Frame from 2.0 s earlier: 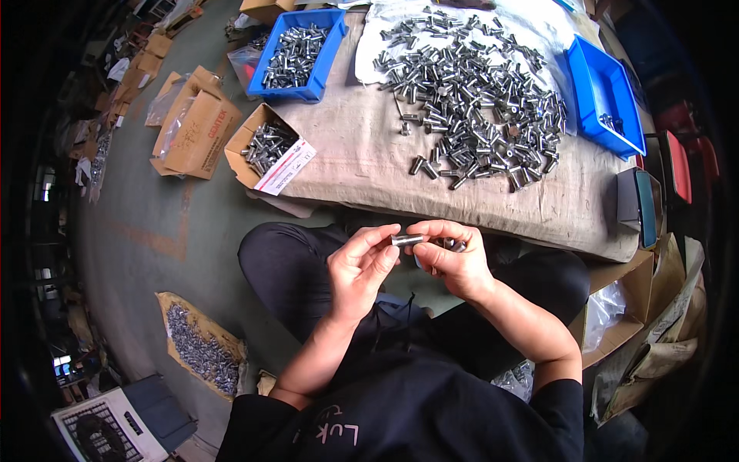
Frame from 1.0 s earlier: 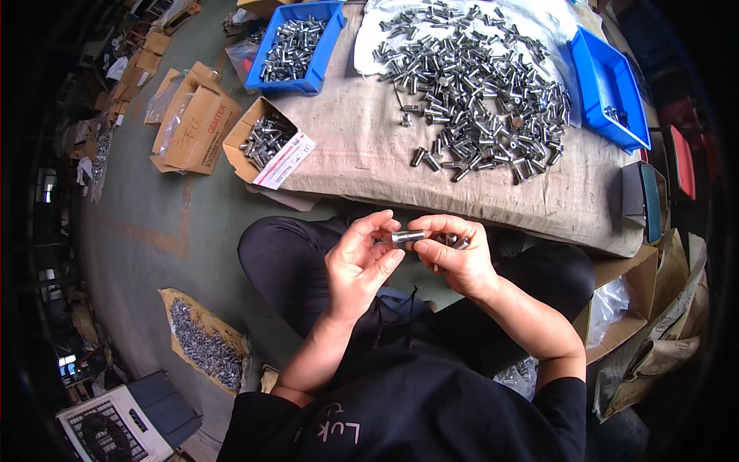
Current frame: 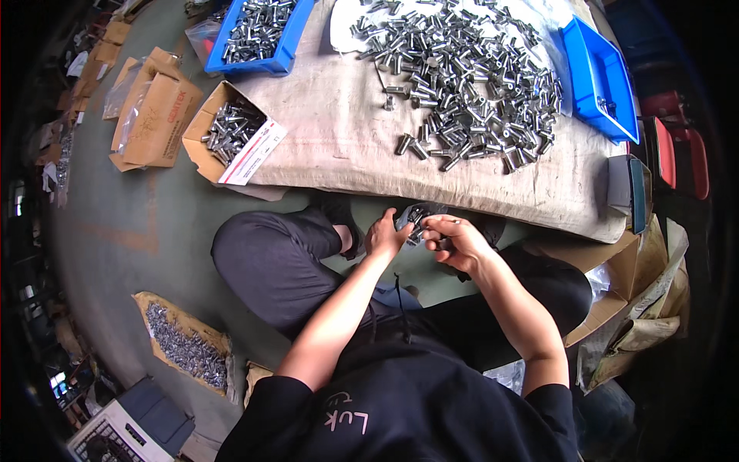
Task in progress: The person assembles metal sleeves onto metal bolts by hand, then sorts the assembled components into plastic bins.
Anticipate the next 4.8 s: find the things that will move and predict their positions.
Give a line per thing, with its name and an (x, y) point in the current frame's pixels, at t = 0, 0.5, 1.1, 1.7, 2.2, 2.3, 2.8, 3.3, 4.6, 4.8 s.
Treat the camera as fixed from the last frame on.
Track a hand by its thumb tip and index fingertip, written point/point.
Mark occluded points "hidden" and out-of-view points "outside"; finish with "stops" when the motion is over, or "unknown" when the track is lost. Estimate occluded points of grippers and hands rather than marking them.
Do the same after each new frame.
handful of steel bolts: (439, 234) (417, 237) hidden hidden hidden hidden hidden hidden hidden hidden
left hand: (403, 226)/(390, 212) (401, 232)/(404, 220) (468, 161)/(470, 112) (467, 143)/(463, 117) (457, 150)/(463, 117) (454, 147)/(460, 117) (448, 147)/(458, 119) (437, 145)/(454, 125) (431, 156)/(434, 128) (428, 151)/(430, 129)
right hand: (428, 221)/(422, 222) (416, 226)/(416, 224) (430, 253)/(429, 245) (419, 266)/(413, 254) (411, 264)/(410, 258) (411, 263)/(410, 257) (413, 267)/(412, 262) (412, 267)/(412, 265) stops

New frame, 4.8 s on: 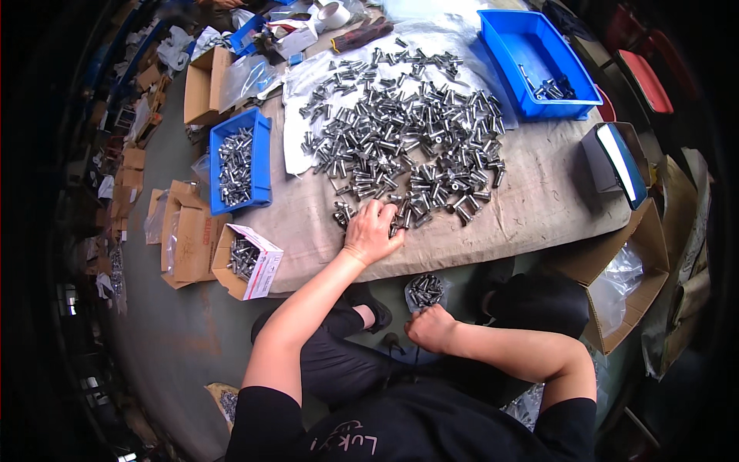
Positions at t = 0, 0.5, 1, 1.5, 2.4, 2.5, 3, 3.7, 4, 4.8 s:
handful of steel bolts: (383, 218) (376, 216) (353, 202) (351, 263) (334, 297) (336, 295) (347, 298) (355, 300) stops
left hand: (398, 230)/(392, 211) (390, 223)/(392, 212) (340, 177)/(350, 176) (330, 238)/(341, 240) (316, 281)/(333, 288) (314, 282)/(332, 282) (321, 285)/(334, 280) (330, 292)/(348, 288) (334, 294)/(352, 287) (328, 299)/(350, 290)
right hand: (420, 334)/(420, 330) (418, 333)/(418, 328) (420, 331)/(418, 327) (384, 295)/(386, 278) (352, 333)/(357, 322) (350, 335)/(347, 323) (363, 315)/(364, 306) (376, 306)/(370, 302) (372, 318)/(360, 313) (368, 310)/(365, 291)

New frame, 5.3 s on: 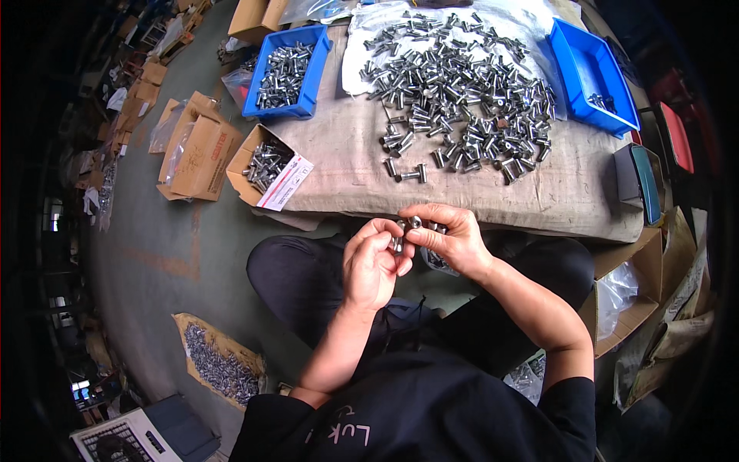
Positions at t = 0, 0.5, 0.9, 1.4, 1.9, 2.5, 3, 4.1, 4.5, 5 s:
handful of steel bolts: (413, 231) (443, 228) (418, 245) (419, 244) (420, 245) (391, 273) (378, 265) (385, 273) (386, 274) (382, 269)
left hand: (384, 229)/(397, 230) (374, 240)/(374, 225) (387, 242)/(384, 228) (389, 245)/(394, 230) (403, 257)/(408, 221) (388, 229)/(426, 221) (366, 230)/(378, 246) (390, 251)/(389, 228) (390, 250)/(390, 227) (378, 242)/(397, 225)
right hand: (412, 237)/(403, 218) (416, 231)/(429, 231) (400, 257)/(400, 239) (406, 250)/(412, 237) (404, 254)/(411, 237) (386, 283)/(385, 266) (425, 226)/(412, 224) (413, 250)/(409, 235) (415, 245)/(409, 236) (431, 231)/(430, 224)

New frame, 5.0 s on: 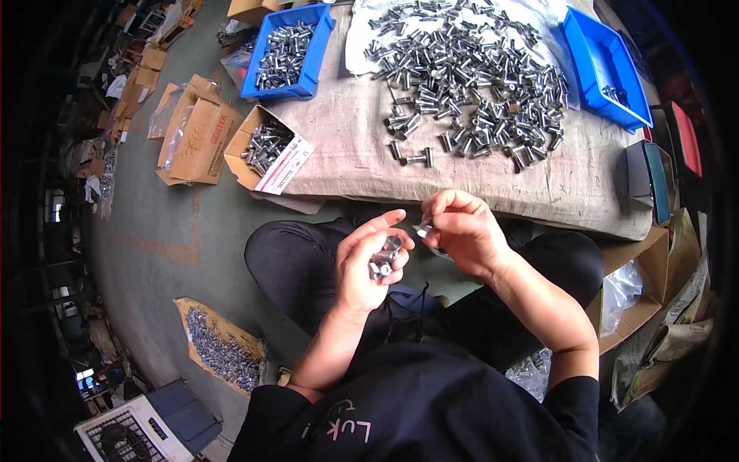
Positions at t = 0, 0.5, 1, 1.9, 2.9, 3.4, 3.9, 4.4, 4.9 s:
handful of steel bolts: (385, 259) (389, 265) (391, 272) (391, 268) (396, 268) (383, 260) (384, 259) (384, 256) (392, 257)
left hand: (381, 230)/(401, 212) (388, 235)/(410, 220) (408, 244)/(410, 220) (399, 242)/(399, 216) (388, 221)/(407, 218) (398, 238)/(398, 220) (401, 239)/(400, 215) (364, 217)/(404, 215) (385, 220)/(403, 214)
right hand: (437, 219)/(436, 212) (408, 254)/(403, 240) (419, 224)/(405, 204) (416, 237)/(417, 224) (405, 247)/(403, 242) (414, 238)/(411, 221) (417, 236)/(414, 218) (442, 201)/(435, 215) (412, 237)/(406, 231)

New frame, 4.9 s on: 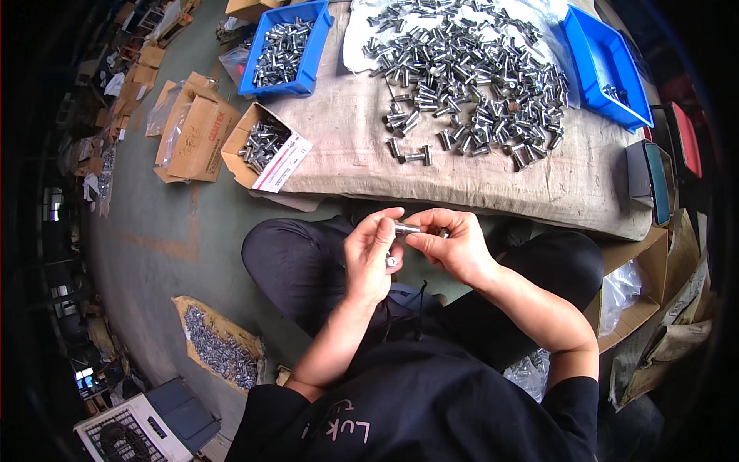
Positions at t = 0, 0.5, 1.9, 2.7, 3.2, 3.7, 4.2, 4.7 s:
handful of steel bolts: (390, 256) (385, 257) (398, 263) (442, 235) (441, 236) (442, 234) (435, 238) (444, 228)
left hand: (383, 219)/(402, 212) (396, 229)/(396, 212) (377, 218)/(399, 203) (397, 232)/(399, 214) (393, 225)/(399, 217) (373, 215)/(383, 207) (373, 210)/(387, 203) (401, 231)/(400, 214)
right hand: (410, 236)/(405, 230) (418, 230)/(409, 215) (401, 254)/(397, 246) (416, 233)/(411, 219) (417, 232)/(410, 220) (439, 199)/(435, 213) (408, 246)/(410, 239) (419, 227)/(416, 218)

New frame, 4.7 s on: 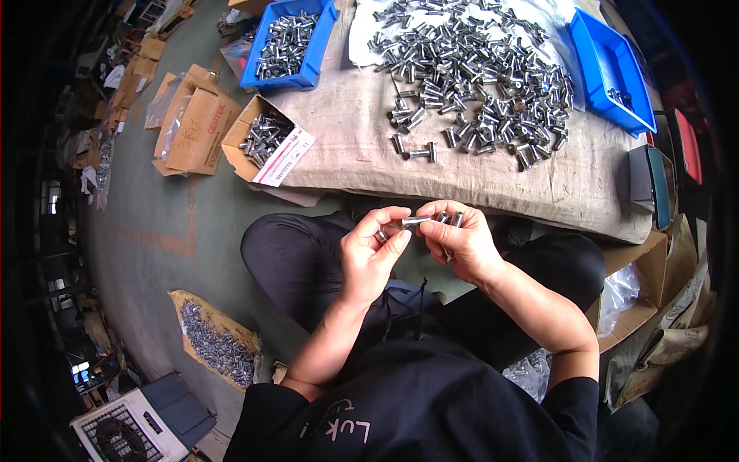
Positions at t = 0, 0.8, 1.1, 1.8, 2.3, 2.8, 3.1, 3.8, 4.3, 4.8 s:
handful of steel bolts: (449, 226) (448, 227) (447, 235) (454, 223) (453, 224) (452, 224) (452, 225) (463, 236) (448, 230) hidden
left hand: (406, 228)/(404, 211) (405, 228)/(400, 216) (406, 227)/(400, 207) (394, 215)/(395, 195) (401, 222)/(400, 209) (401, 219)/(394, 204) (410, 227)/(403, 210) (387, 232)/(389, 227) (392, 228)/(394, 223) (443, 151)/(417, 91)
right hand: (423, 224)/(420, 215) (423, 226)/(418, 215) (436, 209)/(425, 213) (428, 218)/(425, 209) (422, 224)/(419, 212) (424, 223)/(419, 213) (429, 217)/(421, 211) (450, 231)/(451, 233) (441, 236)/(443, 223) (445, 257)/(443, 241)

